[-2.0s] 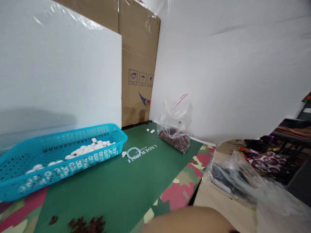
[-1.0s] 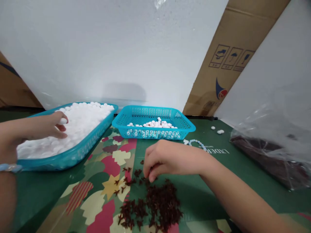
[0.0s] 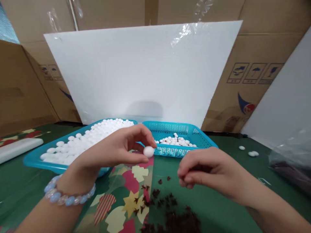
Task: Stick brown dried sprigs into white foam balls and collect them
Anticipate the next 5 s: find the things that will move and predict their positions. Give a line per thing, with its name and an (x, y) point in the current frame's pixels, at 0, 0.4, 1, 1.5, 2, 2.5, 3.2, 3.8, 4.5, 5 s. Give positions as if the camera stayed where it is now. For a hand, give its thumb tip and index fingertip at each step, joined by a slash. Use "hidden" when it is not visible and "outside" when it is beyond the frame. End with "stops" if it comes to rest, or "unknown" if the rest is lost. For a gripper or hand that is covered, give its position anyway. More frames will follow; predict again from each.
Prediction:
white foam ball: (149, 151) (169, 159) (173, 163) (175, 164) (178, 166) (183, 168) (186, 175) (185, 177) (186, 177) (192, 188)
brown dried sprig: hidden (180, 165) (184, 170) (186, 173) (188, 175) (193, 178) (196, 186) (192, 184) hidden hidden
left hand: (149, 159)/(151, 149) (172, 167)/(173, 154) (182, 177)/(168, 160) (185, 181)/(167, 163) (193, 188)/(174, 176) (184, 168)/(178, 177) (188, 176)/(176, 185) (188, 181)/(178, 196) (191, 183)/(187, 192) (195, 205)/(187, 183)
right hand: (181, 179)/(179, 187) (181, 169)/(184, 173) (193, 177)/(190, 190) (191, 174)/(194, 190) (187, 167)/(194, 190) (196, 169)/(198, 192) (200, 169)/(201, 198) (190, 170)/(203, 196) (191, 165)/(196, 186) unknown

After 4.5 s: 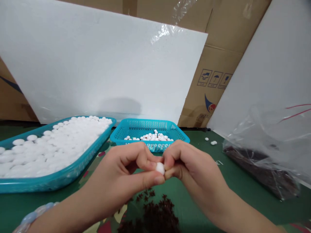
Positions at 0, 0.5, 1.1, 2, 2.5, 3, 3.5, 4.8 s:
white foam ball: (160, 169) (163, 177) (157, 175) (155, 194) (154, 166) (153, 164) (154, 168) (161, 166)
left hand: (164, 174)/(160, 182) (166, 192)/(157, 173) (164, 185)/(157, 152) (162, 204)/(161, 146) (156, 176)/(158, 170) (154, 174)/(149, 163) (156, 175)/(154, 148) unknown
right hand: (165, 158)/(168, 176) (169, 173)/(162, 188) (166, 167)/(151, 174) (161, 189)/(148, 193) (157, 173)/(156, 165) (149, 177)/(161, 147) (148, 186)/(158, 158) (168, 167)/(158, 154)

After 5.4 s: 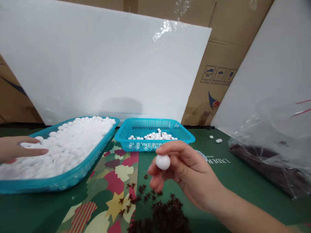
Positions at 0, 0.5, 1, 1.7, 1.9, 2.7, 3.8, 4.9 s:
white foam ball: hidden hidden (37, 128) (134, 137) (136, 140) (152, 148) (156, 156) (159, 154)
brown dried sprig: hidden hidden hidden hidden (156, 186) (163, 150) (164, 153) (169, 156)
right hand: (171, 163)/(163, 159) (157, 129)/(157, 131) (148, 219)/(146, 216) (150, 204)/(152, 204) (155, 188)/(156, 191) (165, 154)/(169, 148) (161, 153)/(165, 140) (164, 145)/(168, 147)

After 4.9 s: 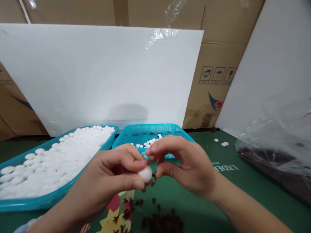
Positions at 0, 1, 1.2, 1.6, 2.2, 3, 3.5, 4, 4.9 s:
white foam ball: (145, 173) (151, 187) (151, 193) (144, 172) (138, 166) (144, 150) hidden hidden hidden
brown dried sprig: (154, 177) hidden hidden (154, 170) (146, 158) hidden hidden hidden hidden
left hand: (147, 181)/(143, 177) (154, 190)/(145, 193) (157, 200)/(147, 198) (156, 178)/(139, 175) (138, 159)/(138, 156) (115, 135)/(123, 132) (60, 149)/(56, 159) unknown
right hand: (149, 163)/(152, 166) (161, 175)/(144, 189) (161, 186)/(149, 211) (155, 156)/(161, 178) (154, 167)/(143, 167) (145, 147)/(145, 149) (157, 153)/(154, 153) (139, 218)/(136, 216) (141, 194)/(150, 192)

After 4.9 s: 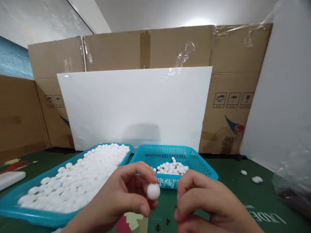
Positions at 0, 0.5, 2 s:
white foam ball: (153, 191) (159, 194) (166, 212)
brown dried sprig: (176, 207) (170, 205) (177, 214)
left hand: (144, 182)/(147, 170) (160, 205)/(160, 186) (168, 232)/(165, 203)
right hand: (168, 225)/(174, 226) (171, 212)/(167, 206) (170, 217)/(184, 202)

